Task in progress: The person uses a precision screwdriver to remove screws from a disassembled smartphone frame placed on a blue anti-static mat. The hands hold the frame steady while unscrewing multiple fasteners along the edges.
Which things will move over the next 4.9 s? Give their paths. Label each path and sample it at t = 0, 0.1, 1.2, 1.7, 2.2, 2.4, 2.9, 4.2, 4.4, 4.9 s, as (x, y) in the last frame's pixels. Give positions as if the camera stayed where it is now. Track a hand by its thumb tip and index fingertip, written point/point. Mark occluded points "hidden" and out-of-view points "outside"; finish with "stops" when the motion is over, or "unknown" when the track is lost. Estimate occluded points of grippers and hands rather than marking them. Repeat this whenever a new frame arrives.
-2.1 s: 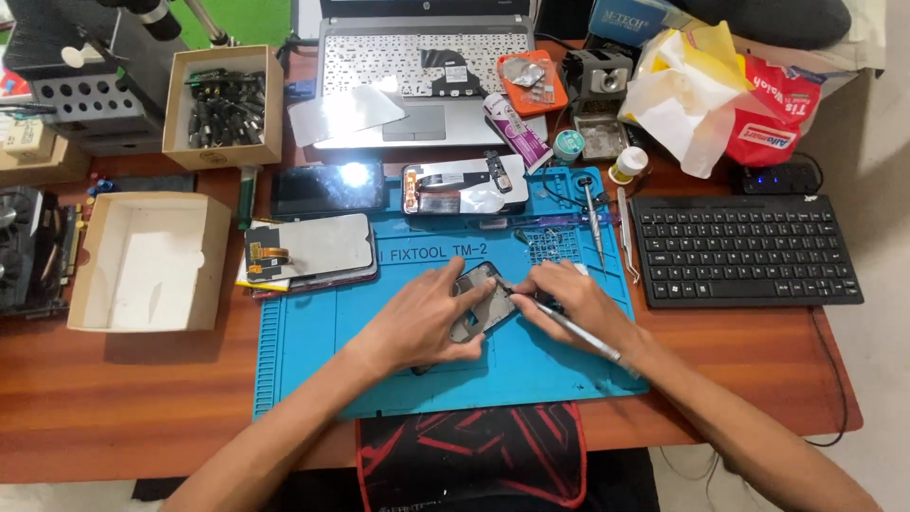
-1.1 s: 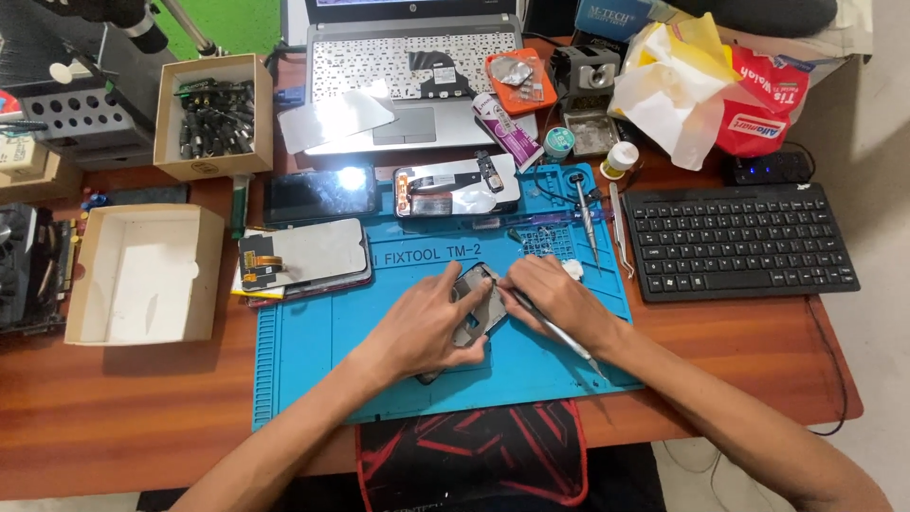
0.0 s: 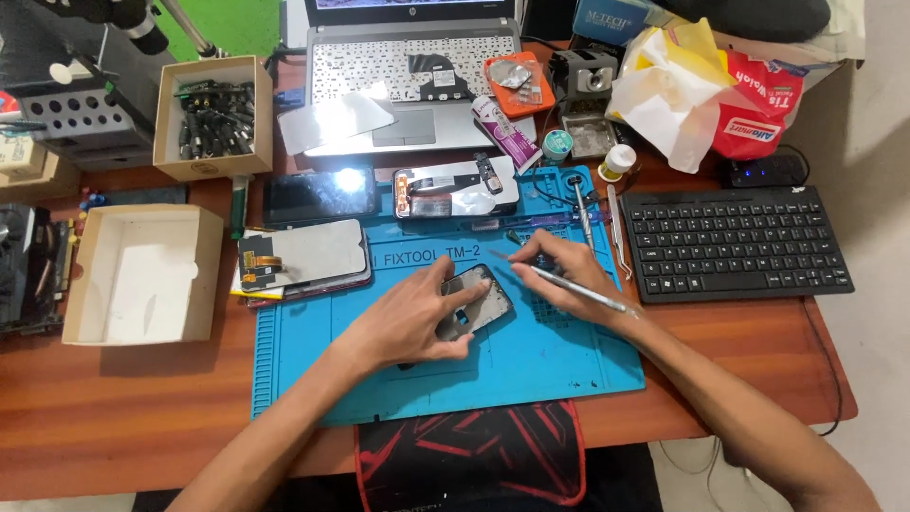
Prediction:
black and grey smartphone frame: (451, 314) (450, 314) (450, 313) (448, 309) (442, 301) (443, 302) (443, 300) (441, 301) (442, 301) (441, 293)
silver pen-like precision tool: (566, 284) (570, 296) (561, 329) (576, 286) (573, 319) (576, 319) (574, 312) (574, 312) (572, 312) (586, 305)
left hand: (478, 338)/(484, 290) (474, 339)/(488, 291) (476, 345)/(500, 298) (461, 341)/(491, 302) (452, 335)/(488, 302) (451, 335)/(487, 302) (451, 332)/(486, 305) (443, 331)/(482, 306) (443, 330)/(484, 307) (457, 311)/(484, 292)
right hand: (515, 271)/(516, 264) (518, 275)/(518, 266) (512, 300)/(522, 296) (516, 280)/(520, 277) (519, 300)/(523, 297) (520, 295)/(524, 294) (513, 293)/(518, 293) (519, 297)/(525, 296) (510, 296)/(515, 296) (528, 285)/(529, 282)

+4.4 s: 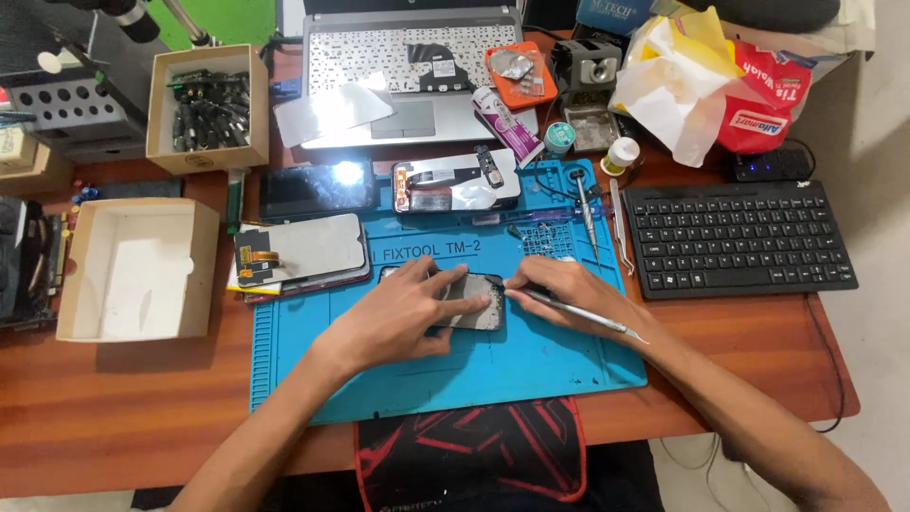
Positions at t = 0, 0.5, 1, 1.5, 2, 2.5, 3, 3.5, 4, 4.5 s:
silver pen-like precision tool: (574, 310) (589, 304) (588, 318) (587, 320) (583, 322) (581, 320) (583, 323) (578, 332) stops
left hand: (443, 328)/(485, 304) (457, 308)/(485, 289) (451, 303)/(480, 290) (451, 299)/(477, 290) (455, 296)/(474, 293) stops
right hand: (511, 293)/(516, 294) (529, 283)/(530, 280) (528, 297)/(530, 294) (529, 300)/(535, 301) (524, 305)/(533, 307) (520, 302)/(529, 304) (524, 308)/(532, 306) (526, 311)/(535, 312) stops

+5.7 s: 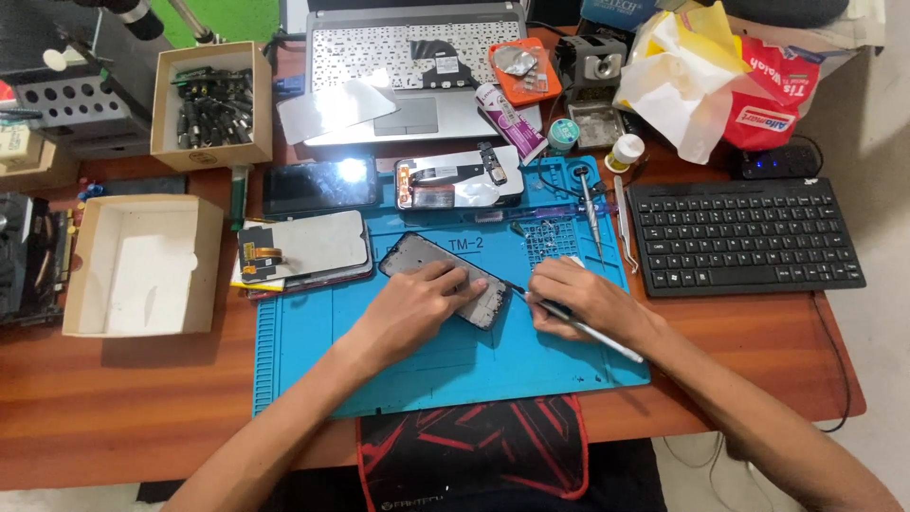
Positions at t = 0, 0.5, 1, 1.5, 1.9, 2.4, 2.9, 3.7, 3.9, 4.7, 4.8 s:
silver pen-like precision tool: (582, 326) (582, 326) (577, 323) (581, 319) (578, 315) (563, 307) (572, 330) (568, 332) (565, 327) (568, 334) (567, 334)
right hand: (527, 311)/(539, 307) (527, 304)/(538, 305) (519, 296)/(532, 301) (524, 301)/(535, 302) (521, 295)/(528, 298) (510, 290)/(517, 291) (520, 305)/(527, 308) (516, 305)/(530, 309) (511, 298)/(522, 304) (516, 307)/(530, 311) (517, 307)/(531, 311)

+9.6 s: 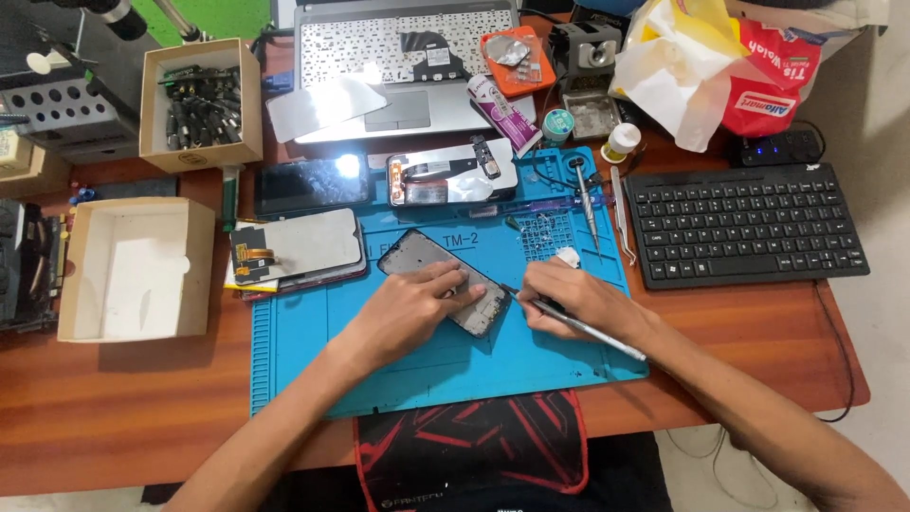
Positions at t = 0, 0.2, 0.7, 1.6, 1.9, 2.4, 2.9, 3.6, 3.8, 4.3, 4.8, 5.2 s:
silver pen-like precision tool: (580, 326) (577, 326) (578, 330) (582, 320) (579, 333) (585, 333) (581, 333) (579, 333) (580, 335) (570, 303) (562, 309) (549, 316)
right hand: (516, 308)/(533, 309) (515, 306)/(527, 310) (518, 307)/(531, 310) (518, 298)/(526, 297) (520, 305)/(527, 306) (515, 308)/(528, 307) (513, 310)/(531, 310) (513, 302)/(527, 307) (514, 306)/(528, 309) (516, 268)/(512, 269) (502, 290)/(504, 283) (507, 280)/(517, 280)

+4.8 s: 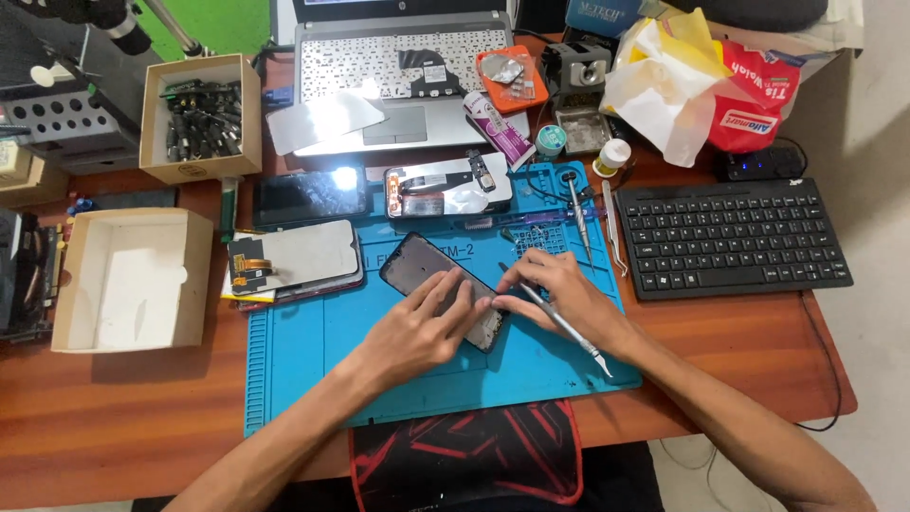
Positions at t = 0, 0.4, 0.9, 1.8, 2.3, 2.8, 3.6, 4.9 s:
silver pen-like precision tool: (557, 319) (544, 326) (541, 325) (558, 304) (538, 328) (538, 328) (558, 303) (563, 343)
right hand: (499, 300)/(500, 293) (503, 290)/(513, 290) (501, 292)/(515, 291) (513, 274)/(512, 272) (500, 289)/(515, 289) (500, 291)/(517, 288) (518, 263)/(518, 256) (510, 312)/(525, 320)

